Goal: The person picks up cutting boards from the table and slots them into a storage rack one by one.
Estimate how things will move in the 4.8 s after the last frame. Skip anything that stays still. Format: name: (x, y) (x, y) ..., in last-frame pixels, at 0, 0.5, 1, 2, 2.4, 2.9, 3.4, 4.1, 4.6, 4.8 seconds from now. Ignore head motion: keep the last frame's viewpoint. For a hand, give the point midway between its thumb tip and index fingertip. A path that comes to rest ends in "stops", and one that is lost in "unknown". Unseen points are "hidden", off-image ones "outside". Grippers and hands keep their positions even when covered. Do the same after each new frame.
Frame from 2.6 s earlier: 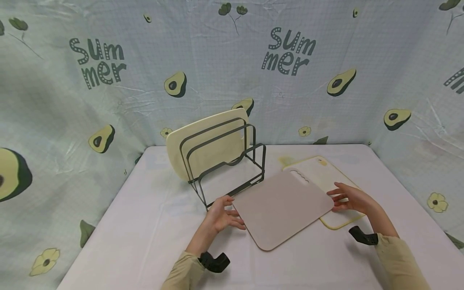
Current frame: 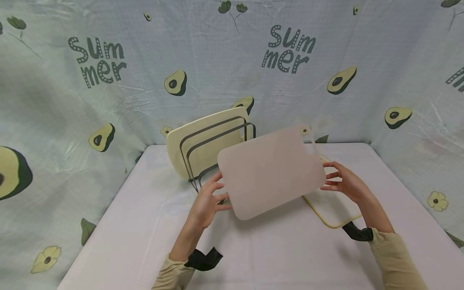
pink cutting board: (272, 172) (264, 165) (255, 157) (234, 141) (225, 130) (215, 119) (206, 108) (198, 94) (198, 98) (198, 100)
left hand: (220, 178) (210, 176) (202, 172) (180, 161) (169, 154) (157, 143) (149, 131) (138, 117) (141, 121) (142, 124)
right hand: (323, 164) (314, 159) (307, 151) (291, 133) (283, 125) (274, 116) (266, 104) (259, 98) stops

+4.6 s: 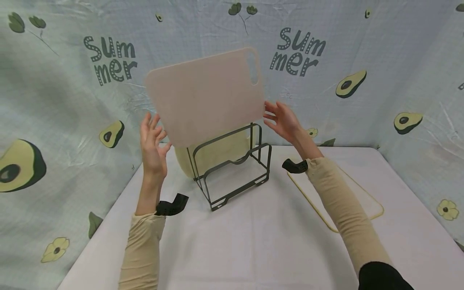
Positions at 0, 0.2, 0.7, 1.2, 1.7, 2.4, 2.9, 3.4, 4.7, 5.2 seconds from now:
pink cutting board: (207, 97) (207, 100) (210, 110) (212, 118) (213, 124) (214, 132) (216, 136) (218, 142) (221, 149) (221, 149)
left hand: (152, 119) (152, 122) (155, 129) (159, 137) (162, 142) (165, 149) (168, 155) (171, 161) (176, 171) (177, 171)
right hand: (267, 101) (267, 103) (266, 108) (266, 115) (266, 120) (266, 127) (266, 132) (267, 137) (266, 144) unknown

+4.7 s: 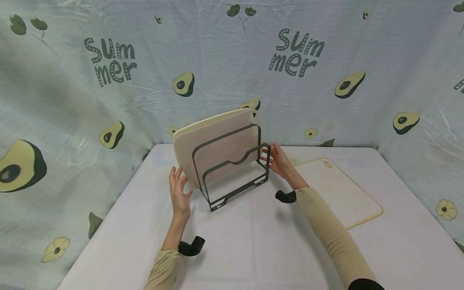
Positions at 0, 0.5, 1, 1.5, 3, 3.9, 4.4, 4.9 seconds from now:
left hand: (176, 171) (177, 172) (176, 172) (174, 174) (225, 171) (283, 192) (296, 199) (297, 205)

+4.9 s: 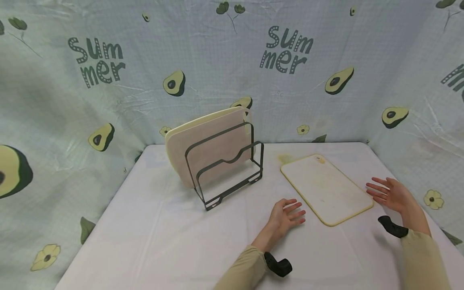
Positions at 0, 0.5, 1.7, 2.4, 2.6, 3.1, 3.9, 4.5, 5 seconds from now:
white cutting board with yellow rim: (325, 188) (325, 188) (321, 191) (316, 194) (313, 195) (307, 197) (300, 197) (298, 198) (293, 200)
left hand: (291, 201) (297, 205) (293, 209) (281, 205) (276, 204) (270, 203) (259, 206) (257, 207) (249, 205)
right hand: (375, 177) (371, 177) (364, 185) (356, 191) (352, 193) (341, 196) (334, 197) (332, 184) (329, 174)

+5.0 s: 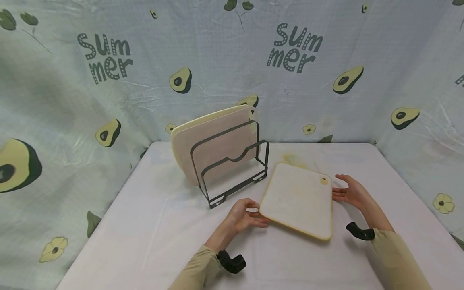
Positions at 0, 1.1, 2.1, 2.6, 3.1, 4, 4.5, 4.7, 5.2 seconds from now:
white cutting board with yellow rim: (298, 200) (288, 202) (293, 206) (293, 200) (292, 190) (282, 166) (274, 159) (268, 155) (250, 147)
left hand: (254, 204) (237, 202) (241, 202) (239, 197) (237, 188) (229, 165) (219, 156) (213, 150) (188, 142)
right hand: (335, 175) (331, 176) (336, 179) (340, 175) (343, 171) (333, 158) (324, 153) (319, 151) (305, 145)

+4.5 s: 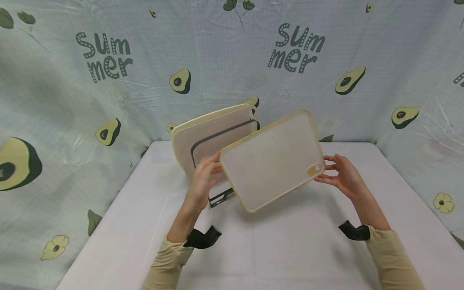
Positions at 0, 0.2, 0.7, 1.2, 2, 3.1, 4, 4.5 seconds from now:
white cutting board with yellow rim: (272, 161) (266, 158) (247, 149) (233, 135) (222, 114) (217, 121) (218, 131) (220, 136)
left hand: (216, 158) (209, 152) (184, 144) (161, 131) (154, 110) (157, 117) (160, 128) (162, 132)
right hand: (324, 156) (318, 154) (304, 147) (294, 134) (280, 113) (272, 124) (271, 131) (270, 135)

